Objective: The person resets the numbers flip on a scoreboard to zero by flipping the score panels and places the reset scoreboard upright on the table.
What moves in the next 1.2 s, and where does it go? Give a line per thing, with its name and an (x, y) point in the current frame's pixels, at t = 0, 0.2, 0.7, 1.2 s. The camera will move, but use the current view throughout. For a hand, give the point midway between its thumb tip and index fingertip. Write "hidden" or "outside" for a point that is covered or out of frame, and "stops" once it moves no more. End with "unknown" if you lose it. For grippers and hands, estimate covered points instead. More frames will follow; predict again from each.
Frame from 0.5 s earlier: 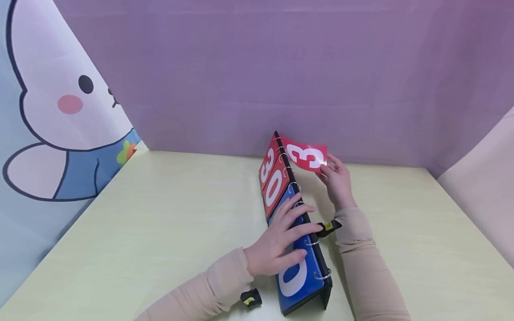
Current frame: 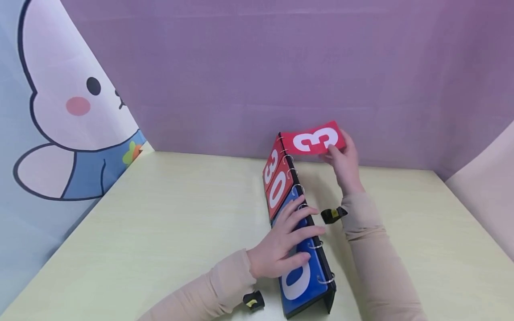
red number card (3/2): (313, 140) (311, 131) (298, 118) (281, 113)
right hand: (332, 135) (329, 120) (308, 104) (277, 130)

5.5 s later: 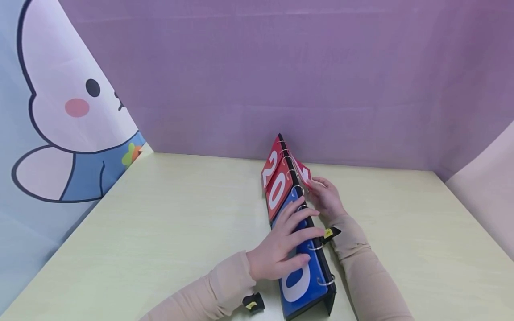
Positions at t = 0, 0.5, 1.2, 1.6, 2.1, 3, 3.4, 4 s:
red number card (2/1): (301, 170) (303, 171) (304, 164) (307, 156) (315, 137) (283, 113) (260, 132) (261, 166)
right hand: (308, 180) (309, 177) (313, 172) (322, 159) (333, 126) (285, 119) (275, 144) (270, 163)

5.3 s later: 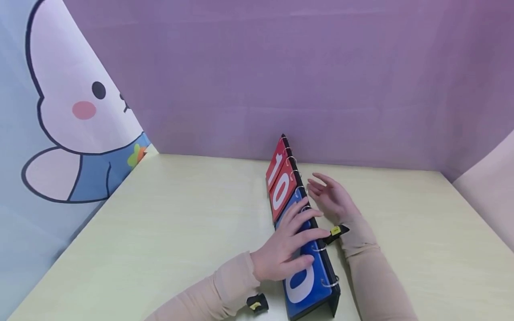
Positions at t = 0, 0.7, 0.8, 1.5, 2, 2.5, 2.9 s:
red number card (1/0): hidden hidden hidden hidden (303, 165) (304, 159) (312, 144)

